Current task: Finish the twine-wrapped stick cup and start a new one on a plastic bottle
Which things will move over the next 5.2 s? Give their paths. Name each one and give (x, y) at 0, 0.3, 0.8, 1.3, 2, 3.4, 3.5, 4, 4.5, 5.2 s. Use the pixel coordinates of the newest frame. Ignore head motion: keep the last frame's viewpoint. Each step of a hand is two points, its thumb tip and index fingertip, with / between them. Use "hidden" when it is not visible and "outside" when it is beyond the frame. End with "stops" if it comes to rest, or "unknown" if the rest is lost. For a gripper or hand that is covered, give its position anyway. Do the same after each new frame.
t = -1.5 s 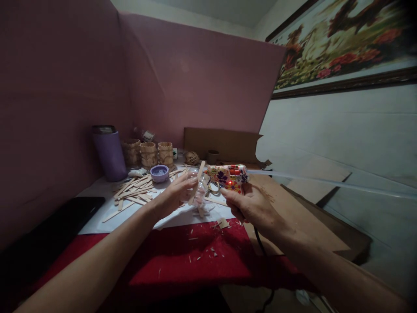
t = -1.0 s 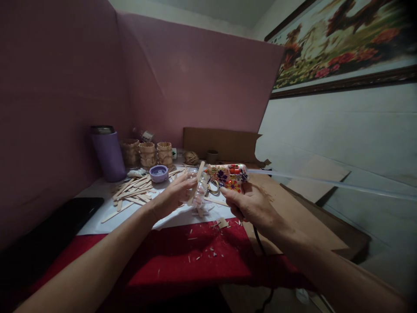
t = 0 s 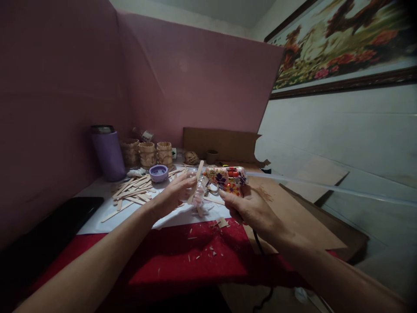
floral hot glue gun: (230, 179) (229, 182) (254, 171) (258, 185) (262, 201) stops
clear cut plastic bottle: (197, 188) (196, 188) (193, 183) (183, 174) (176, 168) (196, 189) stops
left hand: (199, 177)/(202, 180) (199, 177)/(203, 176) (195, 174)/(198, 178) (183, 163)/(186, 165) (174, 157)/(178, 160) (199, 178)/(202, 179) (199, 179)/(203, 179) (204, 184)/(202, 182) stops
right hand: (218, 190)/(227, 202) (217, 193)/(225, 204) (238, 180)/(247, 196) unknown

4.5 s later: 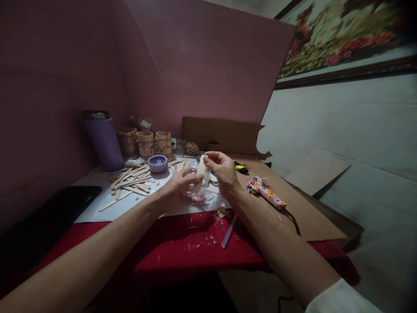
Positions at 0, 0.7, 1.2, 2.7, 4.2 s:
clear cut plastic bottle: (197, 181) (198, 181) (196, 178) hidden (184, 165)
wooden popsicle stick: (203, 173) (203, 174) (200, 173) (204, 172) (184, 157)
right hand: (201, 156)/(206, 155) (200, 156)/(206, 155) (203, 149)/(201, 160) (197, 157)/(205, 170) (195, 173)/(186, 169)

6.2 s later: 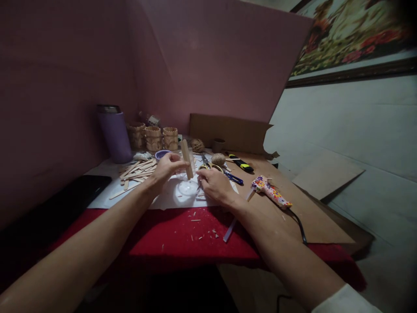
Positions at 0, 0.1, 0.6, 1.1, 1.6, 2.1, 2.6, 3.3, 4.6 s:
clear cut plastic bottle: hidden (188, 170) (192, 175) stops
wooden popsicle stick: hidden (191, 164) (195, 174) stops
right hand: (201, 177)/(195, 176) (204, 173)/(199, 174) (205, 167)/(201, 171) (198, 160)/(189, 156) (198, 160)/(192, 160) (199, 161)/(192, 161) (198, 162)/(191, 155) (200, 160)/(193, 156) (200, 160)/(193, 158)

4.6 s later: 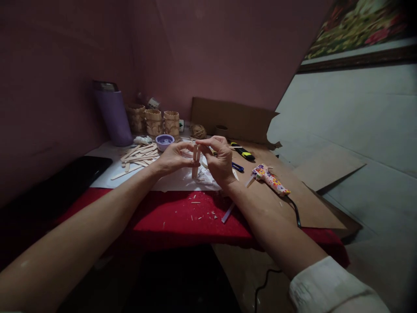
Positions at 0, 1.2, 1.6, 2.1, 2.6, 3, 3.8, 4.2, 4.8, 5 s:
clear cut plastic bottle: (194, 162) (194, 162) (194, 161) (195, 161) (195, 160) (187, 144) (189, 145) (187, 158) (189, 162) (189, 162)
wooden popsicle stick: (196, 161) (195, 162) (196, 160) (196, 160) (196, 159) (182, 138) (188, 142) (187, 156) (190, 159) (190, 159)
left hand: (202, 164)/(199, 155) (201, 164)/(198, 154) (202, 163)/(198, 156) (202, 163)/(199, 161) (202, 160)/(197, 157) (190, 138)/(187, 136) (193, 142)/(190, 141) (194, 159)/(191, 156) (190, 136)/(186, 137) (187, 130)/(188, 136)
right hand: (201, 145)/(194, 142) (198, 144)/(193, 143) (199, 145)/(195, 148) (197, 144)/(194, 143) (199, 141)/(195, 140) (207, 140)/(198, 140) (199, 148)/(190, 147) (210, 140)/(203, 146) (208, 140)/(201, 149) (208, 140)/(200, 150)

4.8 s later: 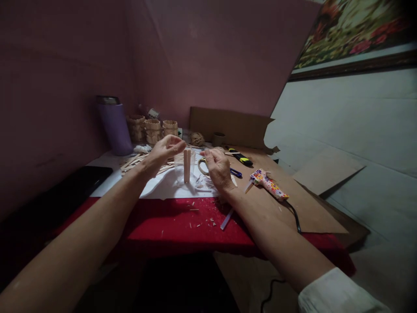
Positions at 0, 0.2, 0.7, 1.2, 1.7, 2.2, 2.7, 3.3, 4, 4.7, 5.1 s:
clear cut plastic bottle: (188, 169) (188, 169) (187, 169) (187, 168) (187, 168) (188, 168) (188, 169) (187, 163) (190, 160) stops
wooden popsicle stick: (188, 166) (188, 166) (188, 166) (187, 166) (187, 166) (188, 166) (189, 167) (188, 159) (189, 151) stops
left hand: (188, 144)/(185, 145) (185, 139)/(187, 144) (196, 161)/(189, 161) (194, 162)/(188, 163) (196, 162)/(188, 162) (197, 171)/(187, 142) (195, 172)/(189, 147) (195, 162)/(191, 158) (194, 150)/(195, 154) (195, 154)/(194, 158) (193, 149)/(196, 153)
right hand: (205, 147)/(199, 156) (205, 148)/(198, 157) (203, 149)/(198, 159) (202, 150)/(198, 159) (201, 151)/(197, 160) (201, 151)/(197, 160) (201, 151)/(197, 160) (204, 148)/(199, 154) (191, 162)/(192, 141) (192, 158)/(191, 144) (194, 158)/(192, 143)

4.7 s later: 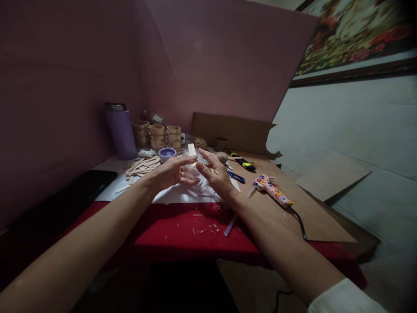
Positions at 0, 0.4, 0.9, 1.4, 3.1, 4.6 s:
wooden popsicle stick: (194, 158) (194, 157) (195, 159) (194, 160) (194, 170) hidden
left hand: (199, 159)/(198, 163) (197, 154)/(199, 158) (198, 157)/(200, 160) (197, 157)/(199, 162) (198, 178)/(193, 156) unknown
right hand: (196, 163)/(195, 149) (199, 163)/(195, 148) (194, 163)/(196, 150) (197, 166)/(194, 152) (208, 153)/(204, 147) (223, 148)/(208, 152)

